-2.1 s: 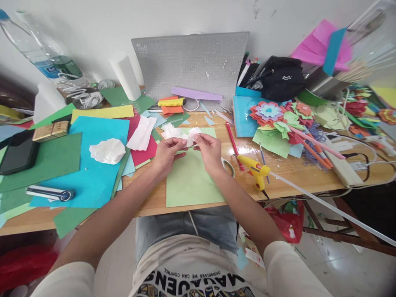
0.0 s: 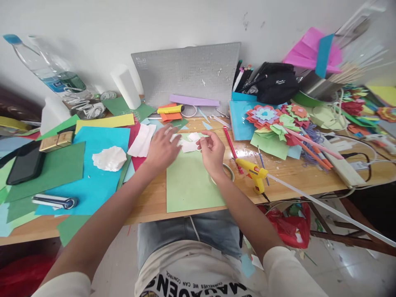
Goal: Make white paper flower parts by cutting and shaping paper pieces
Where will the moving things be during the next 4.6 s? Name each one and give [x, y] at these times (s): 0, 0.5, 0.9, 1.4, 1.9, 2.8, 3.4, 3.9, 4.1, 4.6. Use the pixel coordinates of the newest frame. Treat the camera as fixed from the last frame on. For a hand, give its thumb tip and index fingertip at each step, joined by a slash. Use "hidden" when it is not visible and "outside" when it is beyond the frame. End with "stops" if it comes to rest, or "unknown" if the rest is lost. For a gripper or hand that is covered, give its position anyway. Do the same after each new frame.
left hand: [181, 146]/[184, 138] [186, 145]/[191, 147] [186, 140]/[186, 140] [189, 147]/[186, 143] [187, 151]/[182, 150] [184, 146]/[182, 151] [180, 143]/[181, 145] [182, 145]/[182, 150] [177, 142]/[177, 148] [164, 134]/[167, 133]
right hand: [202, 137]/[201, 134] [206, 136]/[205, 131] [187, 145]/[188, 140] [187, 144]/[189, 148] [185, 147]/[185, 150] stops

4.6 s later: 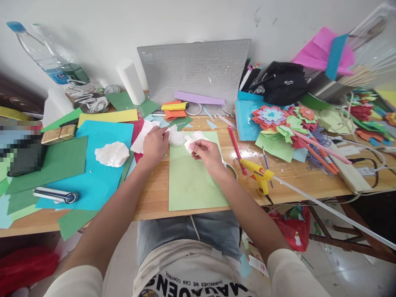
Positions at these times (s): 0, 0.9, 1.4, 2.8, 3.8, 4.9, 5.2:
small folded white tissue piece: [189, 144] [187, 143] [189, 141] [163, 131] [181, 138] [181, 138] [177, 138]
left hand: [167, 131]/[170, 130] [184, 140]/[185, 141] [178, 136]/[177, 142] [162, 129]/[161, 135] [181, 139]/[180, 145] [177, 135]/[177, 143] [169, 131]/[170, 134]
right hand: [189, 144]/[190, 148] [191, 142]/[192, 148] [193, 140]/[194, 148] [176, 125]/[180, 121] [183, 138]/[184, 140] [184, 136]/[185, 137] [188, 132]/[188, 133]

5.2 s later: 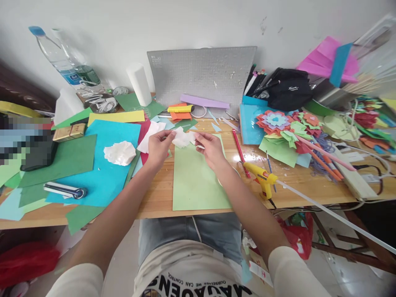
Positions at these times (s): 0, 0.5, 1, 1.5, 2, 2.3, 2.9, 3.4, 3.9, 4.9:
small folded white tissue piece: [183, 139] [158, 128] [180, 146] [188, 140] [187, 141] [187, 140] [186, 140] [187, 141] [190, 141] [165, 131]
thin white tissue petal: [186, 139] [178, 137] [178, 135] [178, 132] [178, 132] [178, 132] [178, 132] [178, 132] [178, 132] hidden
left hand: [176, 132]/[176, 135] [155, 123]/[161, 122] [178, 141]/[179, 129] [189, 141]/[187, 138] [189, 140]/[185, 143] [189, 141]/[183, 140] [188, 140]/[185, 141] [189, 140]/[187, 142] [188, 140]/[186, 143] [167, 128]/[160, 130]
right hand: [194, 133]/[194, 135] [182, 125]/[182, 126] [174, 150]/[181, 151] [188, 140]/[187, 144] [189, 140]/[188, 143] [190, 139]/[188, 142] [188, 142]/[187, 142] [187, 142]/[187, 142] [193, 138]/[190, 142] [184, 125]/[184, 125]

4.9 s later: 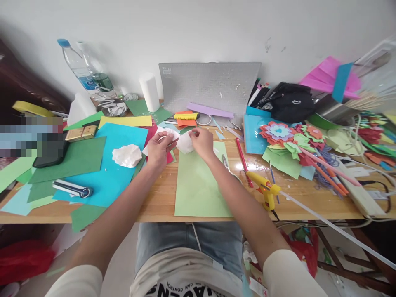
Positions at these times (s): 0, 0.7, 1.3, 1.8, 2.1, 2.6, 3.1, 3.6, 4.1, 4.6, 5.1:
small folded white tissue piece: [172, 136] [182, 141] [186, 145] [188, 145] [188, 146] [190, 143] [187, 144] [199, 147] [195, 144] [192, 144] [193, 147]
left hand: [174, 133]/[167, 135] [178, 137]/[175, 138] [189, 144]/[186, 145] [188, 143]/[188, 144] [187, 142]/[186, 144] [181, 140]/[181, 141] [181, 137]/[182, 142] [180, 140]/[182, 133] [176, 141]/[182, 136] [192, 145]/[189, 141] [195, 147]/[193, 142]
right hand: [190, 131]/[189, 132] [201, 141]/[199, 139] [187, 143]/[185, 142] [189, 141]/[186, 142] [191, 141]/[188, 143] [195, 139]/[194, 141] [191, 141]/[190, 144] [202, 142]/[199, 138] [200, 138]/[196, 141] [193, 144]/[192, 146] [193, 148]/[193, 150]

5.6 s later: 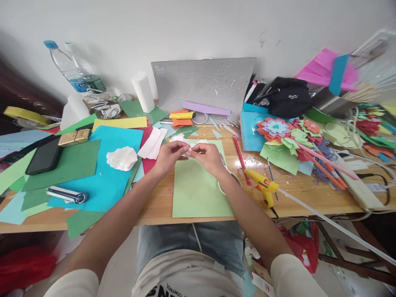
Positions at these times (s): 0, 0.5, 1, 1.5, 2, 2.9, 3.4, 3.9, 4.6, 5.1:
small folded white tissue piece: [188, 150] [187, 149] [189, 151] [200, 150] [205, 149] [191, 147] [192, 148] [190, 147] [161, 132] [180, 144]
left hand: [190, 147]/[188, 149] [185, 146]/[182, 143] [187, 149]/[188, 153] [175, 139]/[176, 139] [164, 132]/[167, 128] [189, 146]/[188, 143] [190, 148]/[192, 141] [190, 148]/[191, 148] [161, 129]/[161, 134] [182, 142]/[179, 146]
right hand: [185, 153]/[189, 156] [186, 151]/[189, 151] [185, 154]/[191, 153] [202, 146]/[201, 144] [201, 145]/[199, 146] [190, 148]/[190, 152] [189, 149]/[194, 156] [190, 148]/[195, 155] [176, 139]/[181, 140] [186, 145]/[184, 143]

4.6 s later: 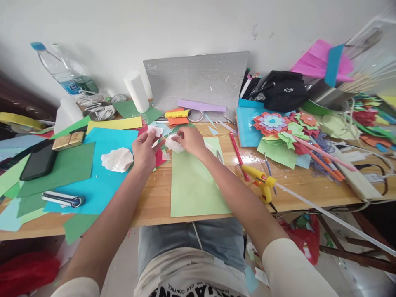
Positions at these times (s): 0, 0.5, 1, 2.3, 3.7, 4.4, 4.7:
small folded white tissue piece: [155, 132] [176, 143] [183, 145] [153, 134] [183, 146] [202, 147] [202, 147]
left hand: [156, 129]/[156, 134] [177, 141]/[175, 145] [184, 145]/[184, 147] [156, 129]/[155, 132] [182, 142]/[182, 149] [172, 141]/[169, 138] [172, 142]/[169, 129]
right hand: [172, 138]/[177, 139] [181, 143]/[180, 142] [186, 146]/[184, 143] [176, 138]/[173, 138] [185, 149]/[186, 148] [202, 145]/[201, 143] [204, 151]/[202, 153]

